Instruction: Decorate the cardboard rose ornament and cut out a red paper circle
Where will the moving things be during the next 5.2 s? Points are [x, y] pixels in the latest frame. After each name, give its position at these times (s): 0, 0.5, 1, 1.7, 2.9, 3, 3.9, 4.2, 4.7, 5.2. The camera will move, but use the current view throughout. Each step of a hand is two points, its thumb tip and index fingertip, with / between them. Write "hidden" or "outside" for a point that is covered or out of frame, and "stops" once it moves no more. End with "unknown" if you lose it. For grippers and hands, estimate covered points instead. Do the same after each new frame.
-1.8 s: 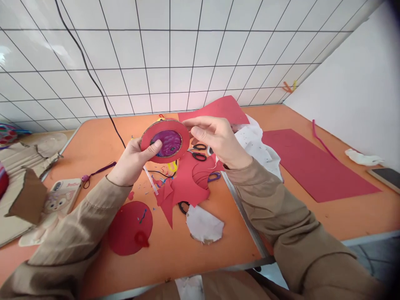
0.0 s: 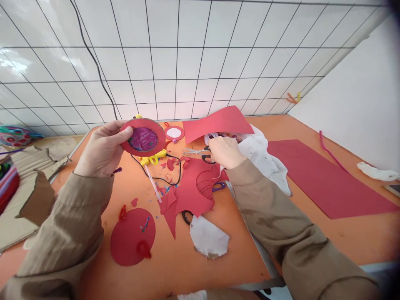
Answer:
round red cardboard rose ornament: [143, 137] [153, 164] [149, 191] [165, 204] [173, 165] [172, 165] [167, 160] stops
black-handled scissors: [201, 153] [203, 132] [200, 126] [203, 172] [191, 146] [190, 145] [203, 155] [202, 156] [201, 156] [207, 150]
left hand: [136, 127]/[132, 126] [147, 144]/[155, 140] [158, 163]/[172, 157] [175, 178]/[183, 170] [186, 169]/[188, 153] [185, 169]/[190, 156] [175, 160]/[180, 152] stops
right hand: [212, 153]/[210, 149] [208, 142]/[197, 129] [203, 137]/[193, 131] [192, 184]/[191, 176] [194, 164]/[190, 150] [193, 164]/[190, 150] [214, 159]/[193, 153] [214, 160]/[193, 156] [214, 156]/[196, 154] [210, 152]/[200, 151]

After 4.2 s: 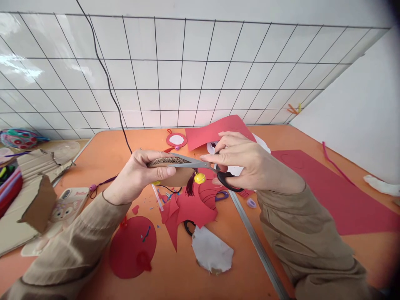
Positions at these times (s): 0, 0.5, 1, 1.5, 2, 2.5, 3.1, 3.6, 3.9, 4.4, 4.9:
round red cardboard rose ornament: [173, 169] [171, 169] [173, 169] [178, 172] [177, 173] [166, 168] [159, 173] [164, 178] [166, 178] [177, 170] [180, 165]
black-handled scissors: [208, 165] [206, 165] [212, 160] [231, 150] [203, 170] [211, 148] [206, 167] [206, 167] [207, 172] hidden hidden
left hand: [180, 169]/[185, 161] [178, 167]/[185, 161] [179, 167]/[185, 160] [189, 180]/[197, 164] [191, 179]/[199, 171] [159, 172]/[171, 160] [146, 172]/[161, 165] [151, 179]/[162, 169] [154, 180]/[167, 171] [167, 174]/[175, 161] [184, 175]/[187, 150]
right hand: [218, 169]/[198, 164] [218, 165]/[201, 163] [214, 161]/[205, 160] [195, 176]/[204, 165] [200, 172]/[195, 171] [207, 158]/[209, 155] [211, 171]/[210, 168] [215, 168]/[212, 172] [212, 167]/[207, 171] [191, 179]/[190, 176] [205, 162]/[194, 158]

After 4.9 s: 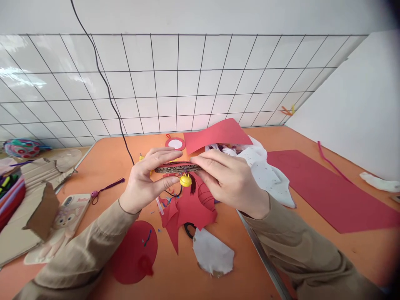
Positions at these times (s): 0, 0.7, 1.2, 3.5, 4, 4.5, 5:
round red cardboard rose ornament: [177, 168] [183, 176] [185, 179] [142, 152] [121, 135] [134, 145] [139, 148]
yellow hot glue gun: [141, 157] [141, 157] [141, 157] [148, 169] [199, 123] hidden hidden
left hand: [181, 178]/[183, 154] [183, 185]/[192, 171] [184, 184]/[197, 173] [146, 160]/[148, 143] [129, 148]/[126, 131] [137, 148]/[141, 137] [143, 156]/[149, 143]
right hand: [201, 164]/[190, 161] [197, 176]/[191, 174] [197, 178]/[188, 177] [154, 160]/[151, 154] [194, 138]/[193, 127] [224, 190]/[200, 174] [211, 195]/[189, 163]

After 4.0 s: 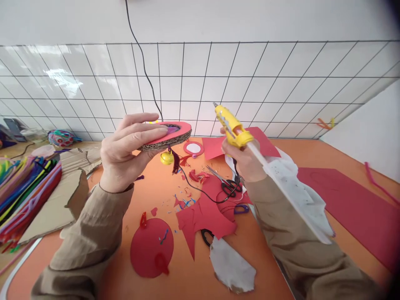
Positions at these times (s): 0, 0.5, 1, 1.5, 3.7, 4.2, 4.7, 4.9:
round red cardboard rose ornament: [166, 135] [170, 145] [176, 148] [178, 149] [173, 146] [181, 151] [190, 157] [197, 163]
yellow hot glue gun: [234, 129] [260, 165] [244, 167] hidden hidden [190, 169] [180, 183] [180, 183]
left hand: [167, 147]/[176, 132] [170, 148]/[178, 138] [177, 156]/[188, 144] [179, 156]/[191, 147] [175, 153]/[186, 141] unknown
right hand: [222, 144]/[222, 132] [269, 201]/[238, 181] [249, 204]/[228, 168] [250, 204]/[232, 161] unknown

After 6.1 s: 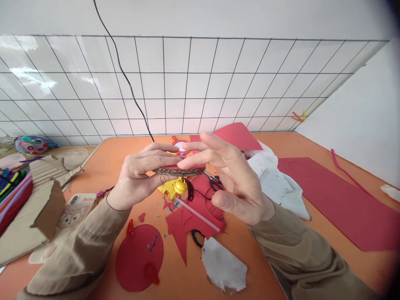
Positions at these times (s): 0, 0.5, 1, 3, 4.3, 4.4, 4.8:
round red cardboard rose ornament: [180, 168] [174, 165] [173, 162] [156, 145] [182, 160] [183, 155] [177, 161]
left hand: [179, 179]/[191, 164] [175, 173]/[184, 158] [172, 171]/[178, 156] [157, 142]/[158, 136] [175, 171]/[192, 177] [167, 164]/[183, 168] [150, 139]/[170, 145]
right hand: [212, 202]/[207, 135] [213, 203]/[207, 128] [209, 196]/[213, 126] [272, 152]/[254, 183] [200, 149]/[194, 153] [202, 148]/[198, 152] [193, 157]/[190, 160]

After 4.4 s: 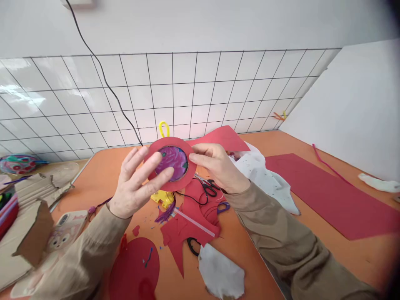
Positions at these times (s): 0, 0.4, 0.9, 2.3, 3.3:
round red cardboard rose ornament: [170, 164] [165, 171] [158, 184] [178, 148] [171, 174]
left hand: [156, 173]/[170, 177] [137, 152]/[157, 155] [159, 165]/[158, 168] [127, 154]/[140, 156] [160, 163]/[164, 170]
right hand: [186, 156]/[183, 160] [180, 165]/[178, 168] [173, 175]/[169, 178] [189, 149]/[197, 156] [181, 173]/[183, 172]

